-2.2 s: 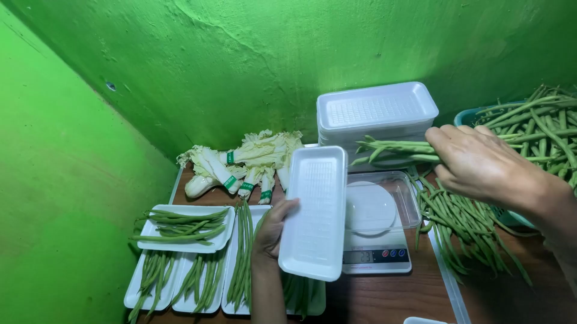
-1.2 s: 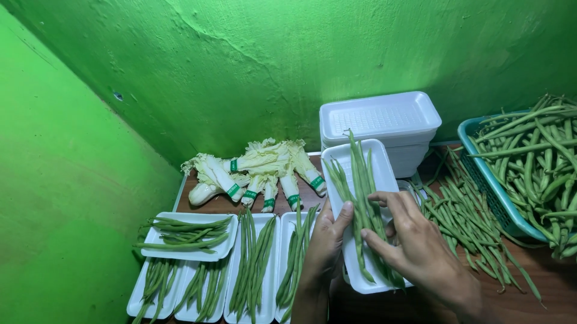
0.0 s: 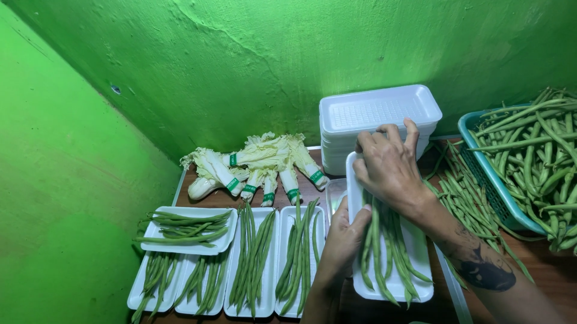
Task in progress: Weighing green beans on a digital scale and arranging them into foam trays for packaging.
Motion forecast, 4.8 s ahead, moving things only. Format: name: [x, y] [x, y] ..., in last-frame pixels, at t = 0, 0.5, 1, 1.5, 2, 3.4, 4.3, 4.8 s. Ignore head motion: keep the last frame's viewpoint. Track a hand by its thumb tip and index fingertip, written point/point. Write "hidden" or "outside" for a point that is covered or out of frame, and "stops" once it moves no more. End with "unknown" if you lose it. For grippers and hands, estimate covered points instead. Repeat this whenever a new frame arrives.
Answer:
white foam tray: [389, 229] [380, 225] [362, 213] [362, 215] [366, 216] [171, 293] [178, 279] [178, 280]
bunch of green beans: [388, 238] [378, 231] [359, 211] [361, 212] [365, 219] [170, 294] [179, 279] [179, 279]
left hand: [369, 206]/[375, 195] [359, 201]/[365, 190] [343, 197]/[346, 184] [357, 197]/[352, 183] [360, 200]/[350, 184] [147, 314]/[138, 317] [154, 302]/[150, 307] [159, 305]/[150, 312]
right hand: [362, 158]/[363, 151] [357, 167]/[356, 152] [369, 253]/[367, 237] [362, 238]/[363, 220] [377, 221]/[374, 197] [229, 271]/[222, 266] [227, 237]/[230, 246] [259, 237]/[254, 238]

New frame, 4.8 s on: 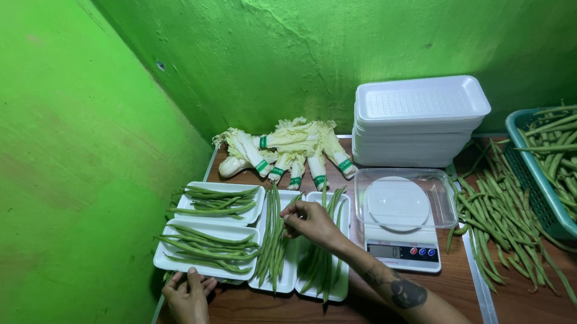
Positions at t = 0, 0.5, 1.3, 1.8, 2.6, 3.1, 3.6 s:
white foam tray: [207, 249] [194, 251] [214, 245] stops
bunch of green beans: [209, 248] [196, 251] [227, 240] stops
thin green bean: hidden hidden hidden hidden [460, 172] [409, 237] [458, 199]
left hand: [189, 269]/[181, 275] [182, 267]/[182, 272] [251, 231]/[252, 238] [368, 198]/[366, 194] [426, 193]/[418, 168] [422, 206]/[441, 209] [417, 226]/[426, 224]
right hand: [287, 217]/[282, 217] [308, 217]/[302, 217] [407, 176]/[400, 170] outside [454, 202]/[446, 186] [442, 200]/[435, 184] [509, 172]/[499, 170]

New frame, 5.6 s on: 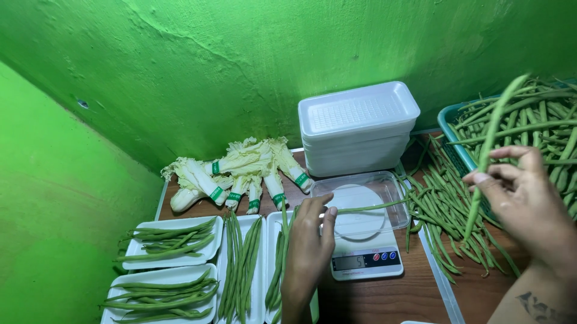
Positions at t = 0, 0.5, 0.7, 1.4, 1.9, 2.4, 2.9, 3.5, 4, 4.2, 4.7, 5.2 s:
curved green bean: [487, 151] [352, 220] [368, 222] [411, 208] [368, 193] [366, 198] stops
long straight green bean: [510, 132] [510, 132] [510, 132] [510, 132] [510, 132] [510, 132] [509, 131] [366, 231] [372, 209] [394, 203] [364, 207] [366, 204]
left hand: [332, 209]/[333, 194] [347, 229]/[348, 226] [359, 232]/[363, 234] [361, 247]/[371, 243] [319, 209]/[328, 195] [326, 220]/[322, 205] [328, 220]/[325, 204] [346, 214]/[355, 201] [373, 237]/[378, 232] [375, 247]/[379, 236] [321, 208]/[323, 193] [329, 223]/[321, 207]
right hand: [475, 179]/[489, 160] [399, 220]/[388, 216] [401, 216]/[391, 208] [474, 157]/[480, 157] [410, 206]/[403, 198] [408, 177]/[405, 162] [461, 138]/[456, 133] [396, 195]/[390, 187] [399, 184]/[393, 178] [441, 161]/[440, 157] [425, 215]/[413, 209] [396, 192]/[395, 183]

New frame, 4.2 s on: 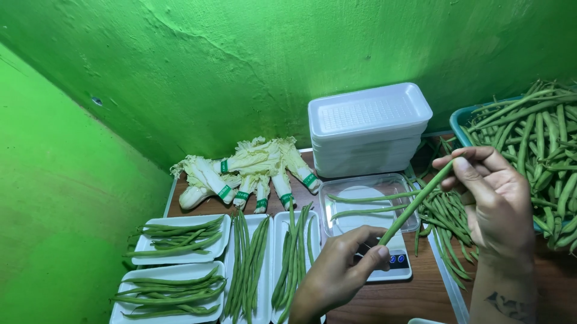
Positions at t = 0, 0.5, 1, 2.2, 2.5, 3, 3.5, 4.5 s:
long straight green bean: [415, 203] [386, 207] [381, 205] [371, 208] stops
slender green bean: hidden hidden hidden hidden [480, 168] [371, 254] [414, 198] [373, 199]
thick hooked green bean: hidden hidden hidden hidden [475, 181] [415, 256] [453, 233] [404, 251]
left hand: [387, 249]/[391, 238] [332, 208]/[334, 193] [338, 224]/[330, 208] [337, 220]/[332, 203] [351, 214]/[350, 194] [381, 220]/[386, 209] [376, 239]/[379, 239] [378, 228]/[382, 212]
right hand: [456, 163]/[454, 158] [438, 217]/[425, 211] [406, 194]/[406, 185] [568, 102]/[567, 88] [529, 144]/[529, 134] [379, 215]/[367, 210] [443, 167]/[444, 173] [408, 178]/[391, 175]

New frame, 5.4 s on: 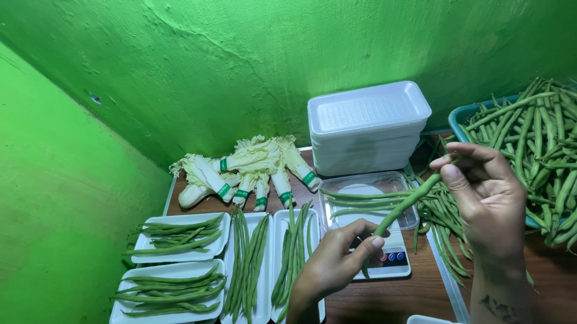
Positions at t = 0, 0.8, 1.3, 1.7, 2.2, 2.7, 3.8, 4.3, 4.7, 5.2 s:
thick hooked green bean: [403, 205] [379, 200] [387, 215] stops
long pale green bean: [507, 108] [507, 108] hidden hidden hidden hidden [366, 214] [389, 199] [371, 205] [379, 209]
left hand: [379, 239]/[382, 238] [330, 210]/[324, 193] [331, 210]/[327, 195] [331, 213]/[327, 197] [334, 215]/[329, 198] [334, 215]/[330, 199] [374, 222]/[382, 228] [344, 223]/[347, 221] [328, 216]/[325, 201] [329, 216]/[326, 201]
right hand: [444, 168]/[448, 149] [413, 204]/[412, 196] [476, 128]/[481, 109] [511, 132]/[506, 131] [491, 133]/[489, 133] [519, 113]/[519, 114] [372, 216]/[362, 210] [440, 167]/[435, 174] [406, 184]/[407, 181] [445, 175]/[443, 171]

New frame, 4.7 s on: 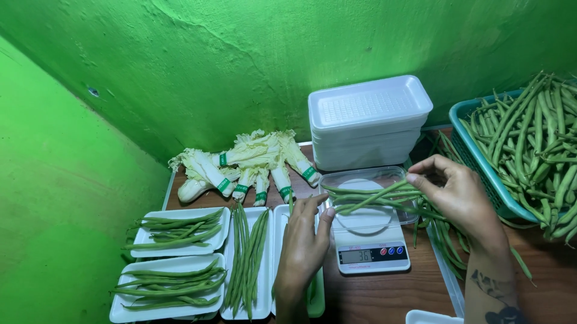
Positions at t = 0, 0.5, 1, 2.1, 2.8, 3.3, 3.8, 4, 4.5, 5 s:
green bean: hidden hidden hidden [542, 127] [375, 208] [386, 178] [378, 186] stops
left hand: [330, 208]/[328, 193] [332, 209]/[329, 194] [334, 210]/[331, 195] [345, 210]/[341, 194] [378, 215]/[385, 208] [332, 212]/[327, 193] [331, 210]/[325, 193] [331, 211]/[325, 194] [331, 211]/[326, 194] [324, 198]/[324, 182]
right hand: [409, 177]/[410, 174] [449, 167]/[447, 164] [512, 151]/[510, 141] [555, 101]/[570, 72] [380, 215]/[367, 196] [422, 168]/[430, 161] [468, 156]/[471, 143] [464, 157]/[463, 146] [436, 165]/[433, 155] [387, 148]/[377, 130]

